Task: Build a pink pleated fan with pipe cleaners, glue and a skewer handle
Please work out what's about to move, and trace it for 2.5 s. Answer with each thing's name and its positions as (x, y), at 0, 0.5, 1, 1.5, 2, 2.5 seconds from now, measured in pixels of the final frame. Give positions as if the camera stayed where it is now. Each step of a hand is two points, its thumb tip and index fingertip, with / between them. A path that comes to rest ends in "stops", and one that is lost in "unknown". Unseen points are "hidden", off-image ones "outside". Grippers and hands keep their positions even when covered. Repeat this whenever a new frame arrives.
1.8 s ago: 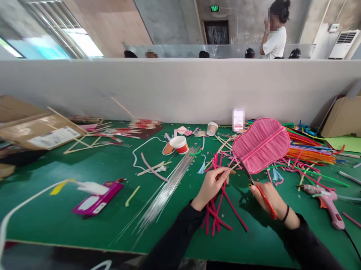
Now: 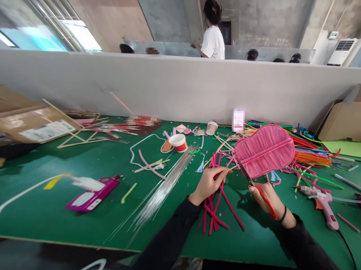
pink pipe-cleaner fan with skewer handle: (264, 151) (257, 146) (250, 134) (277, 155) (261, 151) (250, 142)
red and yellow handled scissors: (257, 191) (254, 193) (247, 175) stops
left hand: (228, 170)/(233, 172) (227, 168)/(230, 170) (227, 168)/(230, 171) (243, 185)/(245, 191) (239, 181)/(242, 187) (230, 170)/(231, 175)
right hand: (248, 187)/(259, 198) (242, 193)/(254, 196) (247, 180)/(248, 171) (253, 176)/(257, 171) (257, 174)/(255, 166) (261, 170)/(255, 165)

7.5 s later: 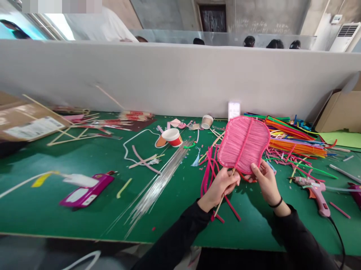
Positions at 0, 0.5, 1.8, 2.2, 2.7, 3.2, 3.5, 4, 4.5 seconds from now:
pink pipe-cleaner fan with skewer handle: (244, 144) (244, 148) (259, 168) (257, 171) (251, 170) (311, 153) (252, 156) (224, 157) (213, 151)
left hand: (241, 172)/(238, 182) (237, 166)/(227, 187) (243, 180)/(238, 184) (243, 185)/(237, 189) (241, 183)/(227, 195) (227, 161)/(235, 154) (233, 181)/(241, 169) (222, 164)/(222, 162) (209, 156)/(209, 153)
right hand: (252, 164)/(252, 165) (254, 163)/(250, 162) (278, 153)/(279, 150) (277, 156)/(276, 156) (269, 161)/(270, 155) (333, 151)/(328, 149) (280, 159)/(274, 156) (273, 184)/(272, 180) (307, 195)/(316, 203)

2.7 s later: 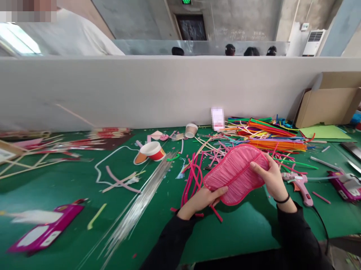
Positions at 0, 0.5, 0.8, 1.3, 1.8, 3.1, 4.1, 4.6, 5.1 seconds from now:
pink pipe-cleaner fan with skewer handle: (236, 174) (288, 149) (235, 160) (208, 165) (197, 160) (192, 160) (210, 166) (219, 170) (235, 170)
pink hot glue gun: (299, 183) (299, 183) (299, 183) (299, 183) (299, 183) (299, 183) (303, 168) (264, 164) (262, 157)
left hand: (228, 188)/(215, 203) (210, 168)/(220, 160) (218, 187)/(226, 174) (207, 172)/(206, 170) (192, 165)/(192, 162) (189, 165)/(186, 162) (201, 165)/(204, 164) (210, 173)/(213, 171) (162, 187)/(201, 157)
right hand: (251, 162)/(253, 156) (305, 145)/(302, 143) (260, 159)/(256, 156) (258, 184)/(258, 180) (294, 189)/(302, 195) (243, 190)/(247, 195) (293, 174)/(312, 172) (259, 166)/(261, 168) (255, 162)/(262, 163)

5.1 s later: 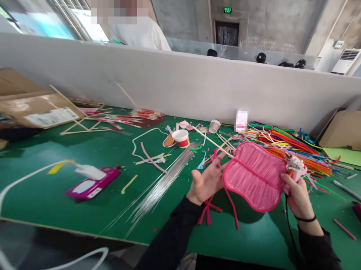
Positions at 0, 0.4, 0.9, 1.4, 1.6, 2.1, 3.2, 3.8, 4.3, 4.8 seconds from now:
pink pipe-cleaner fan with skewer handle: (255, 175) (270, 194) (274, 193) (249, 145) (246, 141) (244, 137) (237, 137) (242, 136) stops
pink hot glue gun: (294, 170) (310, 167) (312, 162) (302, 161) (292, 162) (274, 175) (286, 173) (267, 173) stops
left hand: (198, 174)/(228, 155) (218, 167)/(238, 162) (238, 202)/(244, 204) (234, 170)/(239, 171) (235, 173)/(242, 169) (237, 174)/(246, 166) (234, 166)/(236, 162) (236, 169)/(236, 163) (237, 172)/(238, 166) (237, 171)/(238, 166)
right hand: (279, 173)/(283, 175) (293, 180)/(296, 173) (295, 171)/(298, 170) (286, 160)/(286, 166) (276, 164)/(271, 167) (254, 181)/(251, 172) (270, 170)/(272, 176) (260, 176)/(262, 180) (260, 177)/(260, 169) (261, 178)/(260, 171)

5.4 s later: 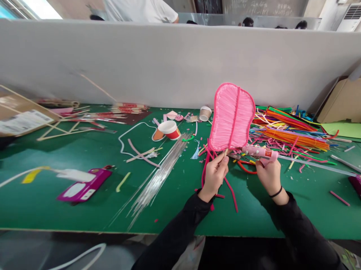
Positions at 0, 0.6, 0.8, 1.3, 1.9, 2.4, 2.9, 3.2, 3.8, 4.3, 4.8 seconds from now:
pink pipe-cleaner fan with skewer handle: (232, 118) (232, 117) (233, 117) (233, 117) (234, 117) (232, 119) (228, 120) (227, 120) (239, 122) (244, 125) (243, 125)
pink hot glue gun: (261, 153) (262, 152) (263, 152) (263, 150) (266, 149) (275, 145) (276, 142) (280, 141) (274, 143) (278, 145) (273, 147)
left hand: (228, 156)/(231, 149) (227, 156)/(229, 149) (227, 157)/(229, 149) (226, 157)/(229, 149) (226, 158)/(230, 150) (228, 155)/(229, 149) (225, 153)/(227, 148) (225, 152)/(227, 147) (231, 158)/(234, 153) (234, 159)/(237, 156) (234, 159)/(237, 156)
right hand: (260, 161)/(257, 153) (260, 160)/(257, 155) (261, 160)/(258, 154) (263, 159)/(260, 152) (265, 158)/(262, 152) (266, 149)/(277, 148) (270, 148)/(283, 148) (273, 146)/(286, 147) (270, 150)/(280, 147) (277, 152)/(283, 155) (274, 154)/(276, 155)

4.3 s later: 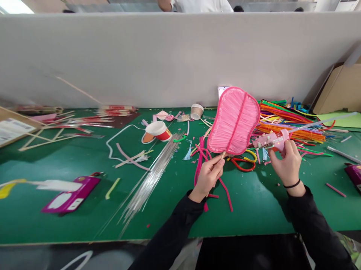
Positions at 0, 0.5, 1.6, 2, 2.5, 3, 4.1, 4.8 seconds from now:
pink pipe-cleaner fan with skewer handle: (235, 121) (234, 122) (235, 122) (235, 122) (236, 122) (237, 123) (239, 125) (241, 128)
pink hot glue gun: (272, 140) (267, 143) (269, 140) (271, 140) (272, 139) (273, 138) (277, 137) (279, 137)
right hand: (272, 148)/(277, 151) (268, 150)/(270, 151) (273, 148)/(274, 149) (274, 147)/(275, 148) (276, 147)/(276, 147) (278, 146)/(277, 146) (277, 145)/(280, 146) (277, 145)/(282, 144)

